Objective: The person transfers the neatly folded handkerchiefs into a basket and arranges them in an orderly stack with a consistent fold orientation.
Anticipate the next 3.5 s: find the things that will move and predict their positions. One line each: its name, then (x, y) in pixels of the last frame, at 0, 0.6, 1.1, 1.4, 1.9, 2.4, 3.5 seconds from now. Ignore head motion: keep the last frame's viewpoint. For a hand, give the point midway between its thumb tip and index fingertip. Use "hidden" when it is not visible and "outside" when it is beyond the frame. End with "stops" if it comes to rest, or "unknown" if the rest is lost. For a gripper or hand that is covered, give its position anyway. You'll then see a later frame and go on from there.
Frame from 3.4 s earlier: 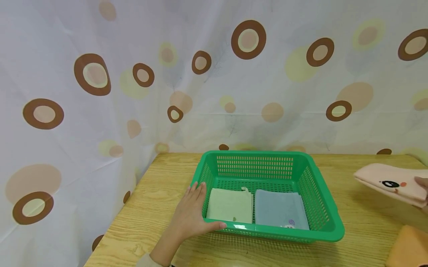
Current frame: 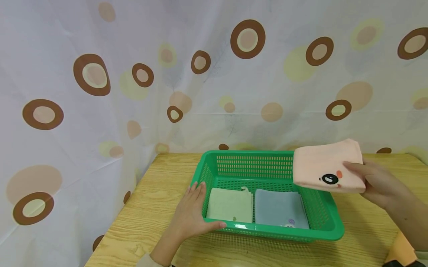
pink folded handkerchief: hidden (310, 174) (298, 181) (293, 183) (287, 191) (281, 197) (281, 206)

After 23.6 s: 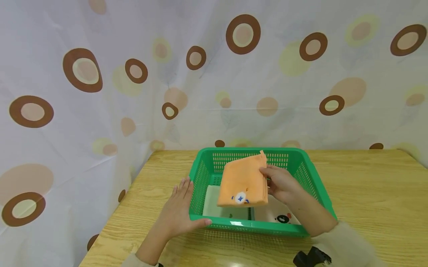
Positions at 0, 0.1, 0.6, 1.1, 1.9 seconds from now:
orange folded handkerchief: (244, 181) (241, 182) (229, 189) (222, 192) (224, 199)
right hand: (262, 165) (259, 165) (246, 172) (238, 178) (244, 185)

